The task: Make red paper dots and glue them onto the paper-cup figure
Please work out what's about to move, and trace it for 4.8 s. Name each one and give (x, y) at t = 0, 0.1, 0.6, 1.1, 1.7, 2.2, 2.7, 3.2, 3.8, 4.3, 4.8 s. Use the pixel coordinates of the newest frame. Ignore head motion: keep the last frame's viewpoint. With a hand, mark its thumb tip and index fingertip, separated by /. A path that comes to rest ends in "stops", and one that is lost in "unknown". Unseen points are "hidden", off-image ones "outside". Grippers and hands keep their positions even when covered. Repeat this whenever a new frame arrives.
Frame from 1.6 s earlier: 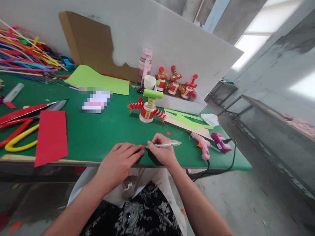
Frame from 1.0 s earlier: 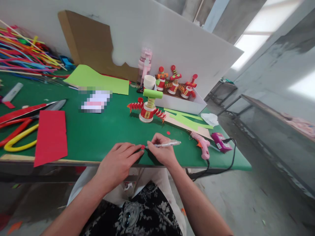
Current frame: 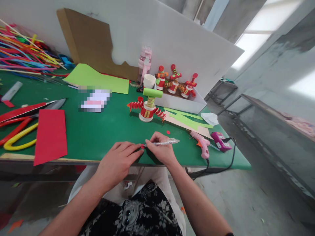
left hand: (127, 155)/(143, 150) (127, 156)/(143, 150) (127, 156)/(143, 150) (128, 155)/(144, 151) (127, 154)/(144, 149) (121, 154)/(142, 151) (124, 155)/(138, 147) (143, 160)/(145, 148) (137, 159)/(139, 148) stops

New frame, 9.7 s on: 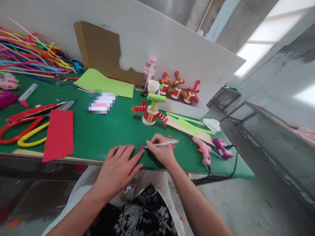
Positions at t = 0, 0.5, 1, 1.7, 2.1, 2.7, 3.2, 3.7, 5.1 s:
clear white pen: (162, 144) (165, 144) (163, 145) (164, 144) (169, 142) (167, 144) (163, 145) (165, 143) (163, 146)
left hand: (140, 162)/(143, 149) (141, 161)/(143, 149) (140, 162)/(143, 150) (140, 162)/(143, 150) (135, 164)/(139, 153) (136, 144)/(141, 143) (138, 160)/(143, 149) stops
right hand: (147, 141)/(153, 146) (150, 140)/(155, 146) (148, 142)/(154, 147) (149, 141)/(154, 146) (155, 134)/(159, 138) (153, 136)/(155, 140) (149, 139)/(155, 143) (150, 138)/(155, 141) (149, 141)/(154, 146)

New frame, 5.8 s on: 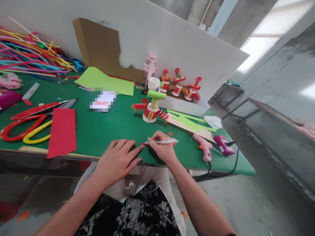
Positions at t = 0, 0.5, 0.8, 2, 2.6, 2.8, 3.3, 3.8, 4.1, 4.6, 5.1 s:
right hand: (148, 138)/(153, 143) (149, 137)/(154, 143) (150, 137)/(155, 143) (148, 138)/(153, 144) (149, 138)/(154, 143) (149, 138)/(154, 143) (150, 137)/(154, 143) (150, 138)/(155, 143) (153, 134)/(156, 140) (153, 134)/(157, 140) (152, 132)/(149, 136)

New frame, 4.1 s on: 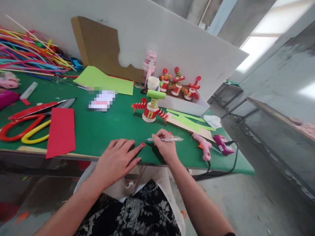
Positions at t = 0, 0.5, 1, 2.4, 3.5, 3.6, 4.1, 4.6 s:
clear white pen: (165, 140) (164, 139) (165, 142) (161, 154) (166, 140) (166, 142) stops
right hand: (152, 134)/(156, 140) (153, 134)/(156, 140) (151, 132)/(149, 136) (150, 145)/(145, 142) (152, 133)/(155, 139) (152, 135)/(155, 140) (149, 138)/(154, 143) (149, 138)/(153, 144)

